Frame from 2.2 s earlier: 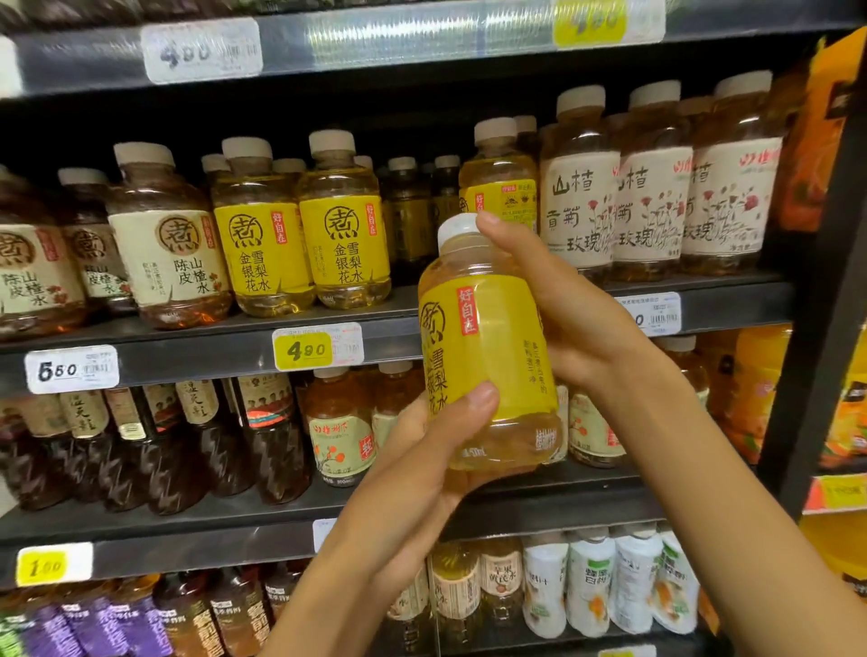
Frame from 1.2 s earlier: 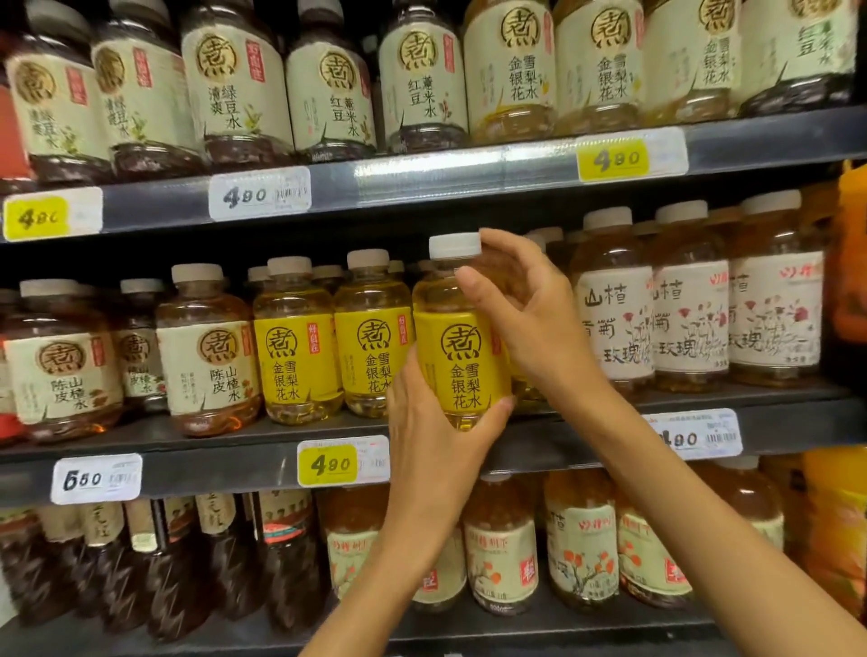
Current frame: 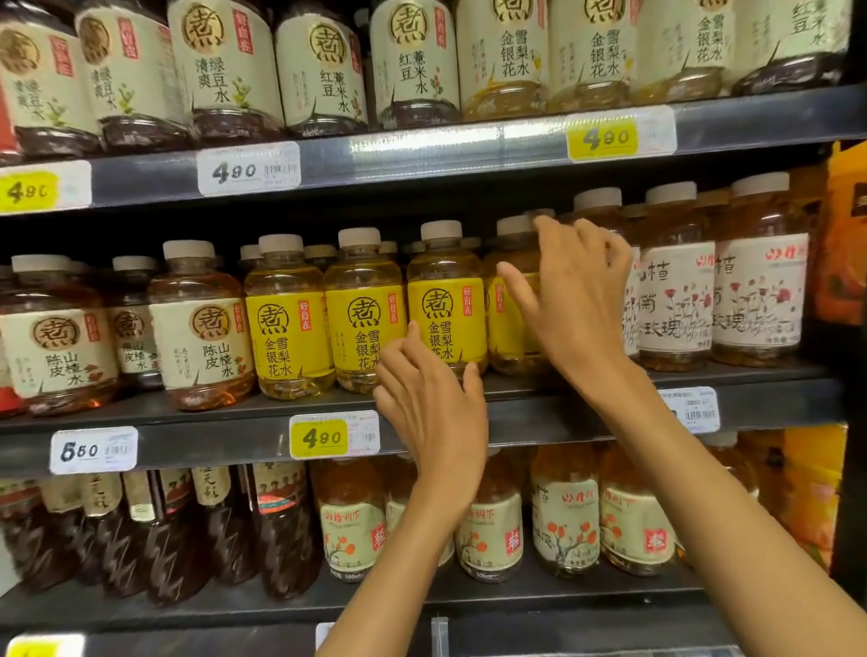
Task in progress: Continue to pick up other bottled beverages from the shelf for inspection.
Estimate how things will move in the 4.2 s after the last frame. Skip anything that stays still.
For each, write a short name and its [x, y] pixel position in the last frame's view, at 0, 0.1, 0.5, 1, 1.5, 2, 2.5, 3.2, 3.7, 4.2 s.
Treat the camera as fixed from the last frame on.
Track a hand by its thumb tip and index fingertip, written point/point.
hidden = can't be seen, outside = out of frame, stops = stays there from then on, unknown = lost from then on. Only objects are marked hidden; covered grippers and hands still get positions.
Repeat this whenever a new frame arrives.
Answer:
yellow-label drink bottle: [516, 298] [516, 298] [522, 299] [530, 349] [567, 470] [556, 492] [580, 496] [557, 469] [559, 486] [561, 484]
left hand: [470, 358]/[406, 317] [467, 359]/[403, 313] [478, 374]/[443, 319] [605, 454]/[516, 354] [575, 601]/[565, 548] [611, 598]/[590, 502] [566, 554]/[579, 511] [535, 496]/[599, 480] [593, 601]/[581, 516] [552, 562]/[561, 504]
right hand: [503, 259]/[531, 228] [499, 261]/[544, 252] [490, 291]/[539, 221] [533, 332]/[548, 242] [553, 321]/[493, 326] [528, 332]/[505, 336] [549, 321]/[506, 337] [547, 313]/[482, 322] [537, 316]/[499, 339] [541, 312]/[492, 354]

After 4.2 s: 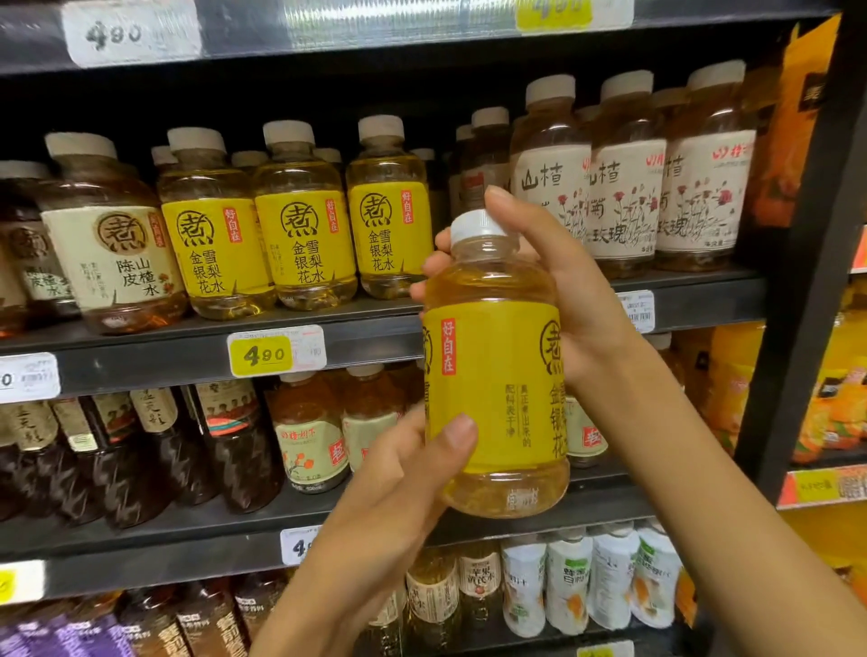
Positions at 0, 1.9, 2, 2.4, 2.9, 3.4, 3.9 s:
yellow-label drink bottle: [494, 370] [455, 362] [456, 359] [462, 363] [459, 370] [469, 380] [485, 406]
right hand: [480, 200]/[430, 248] [451, 239]/[441, 273] [453, 219]/[438, 244] [446, 262]/[435, 196] [475, 350]/[431, 282] [479, 345]/[441, 274] [482, 264]/[439, 284]

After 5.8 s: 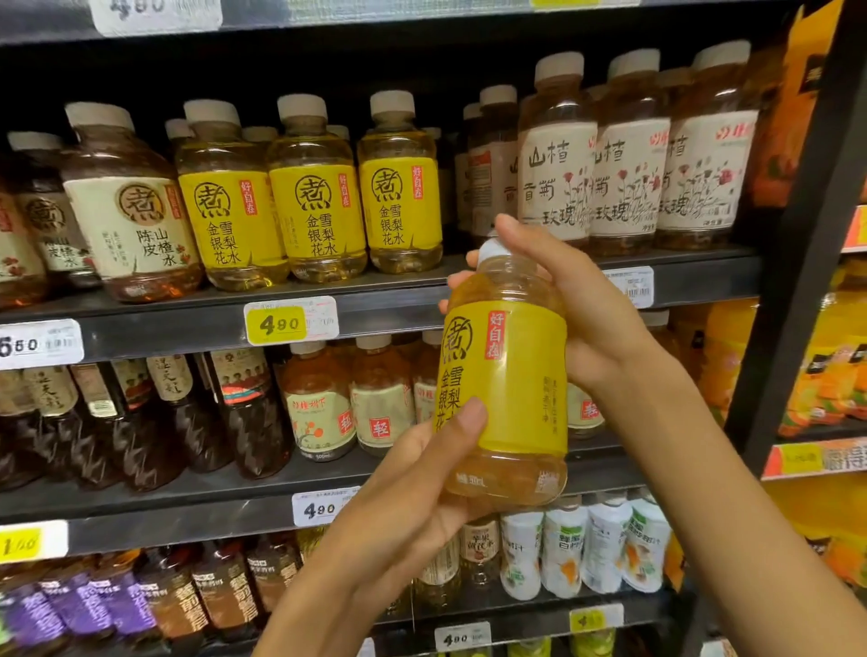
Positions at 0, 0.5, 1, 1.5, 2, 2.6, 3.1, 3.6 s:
yellow-label drink bottle: [503, 375] [509, 370] [515, 365] [513, 369] [477, 351] [490, 351] [487, 379] [480, 362]

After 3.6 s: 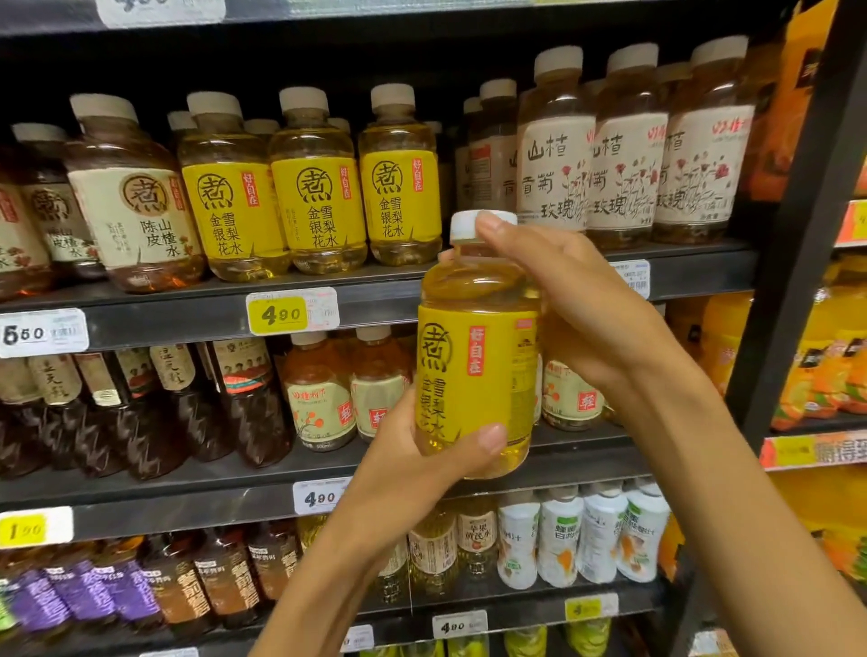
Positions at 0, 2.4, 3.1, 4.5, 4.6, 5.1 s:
yellow-label drink bottle: [477, 350] [513, 353] [516, 360] [480, 354] stops
left hand: [512, 447]/[487, 376] [489, 388]/[572, 366] [510, 470]/[514, 400] [478, 446]/[447, 343] [480, 444]/[451, 347] [506, 458]/[475, 368]
right hand: [471, 224]/[443, 254] [489, 232]/[464, 250] [539, 213]/[494, 223] [458, 354]/[459, 251] [463, 345]/[460, 244] [484, 258]/[462, 220]

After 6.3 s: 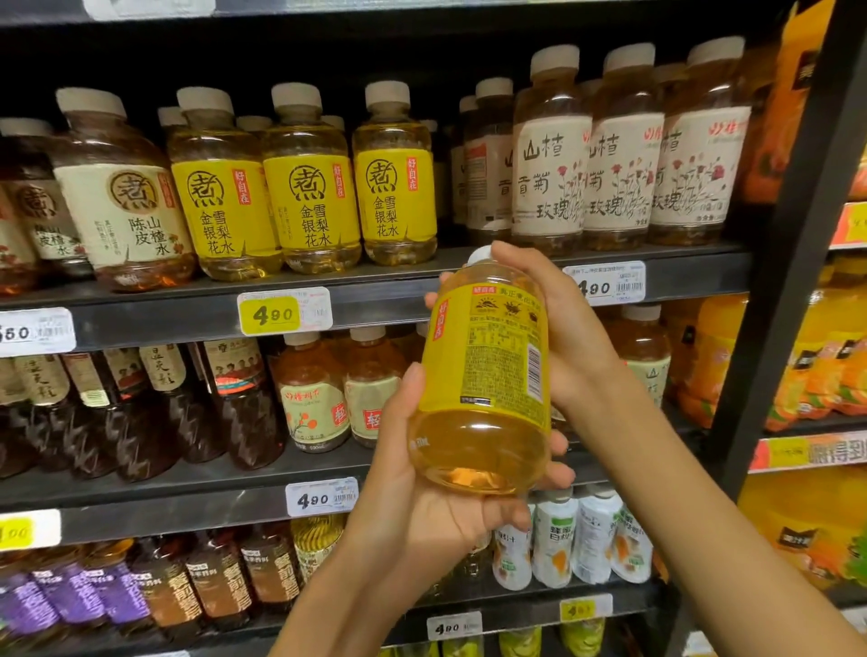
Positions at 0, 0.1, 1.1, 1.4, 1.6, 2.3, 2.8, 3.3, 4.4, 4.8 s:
yellow-label drink bottle: [485, 368] [495, 376] [473, 366] [477, 356] [479, 358] [499, 364] [504, 365] [483, 339] [485, 331] [489, 327]
left hand: [446, 366]/[556, 397] [455, 375]/[553, 411] [414, 379]/[527, 415] [417, 368]/[481, 373] [445, 407]/[500, 379] [469, 377]/[580, 426] [509, 460]/[512, 403] [506, 446]/[442, 334] [504, 467]/[502, 384] [534, 433]/[499, 342]
right hand: [483, 247]/[442, 282] [483, 248]/[453, 280] [476, 250]/[458, 260] [476, 235]/[474, 247] [467, 227]/[457, 246] [493, 248]/[493, 272] [507, 232]/[478, 187] [469, 347]/[471, 232] [519, 181]/[429, 219] [479, 211]/[456, 222]

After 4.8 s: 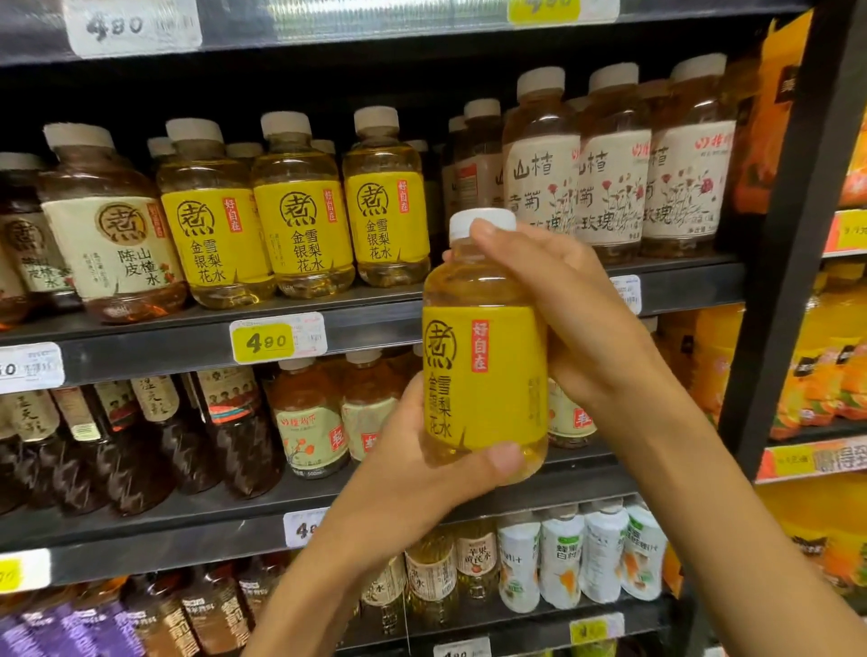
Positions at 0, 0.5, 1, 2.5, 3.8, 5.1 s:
yellow-label drink bottle: [485, 352] [489, 380] [493, 373] [480, 190] [463, 195] [463, 195]
white floral-label drink bottle: [540, 167] [540, 167] [540, 167] [540, 167] [540, 167] [614, 279]
left hand: [535, 464]/[496, 365] [470, 453]/[523, 394] [520, 456]/[513, 393] [481, 232]/[430, 183] [489, 260]/[438, 224] [682, 358]/[615, 296]
right hand: [471, 236]/[448, 247] [488, 214]/[429, 249] [474, 210]/[452, 240] [460, 139]/[486, 98] [499, 143]/[557, 108] [651, 112]/[576, 131]

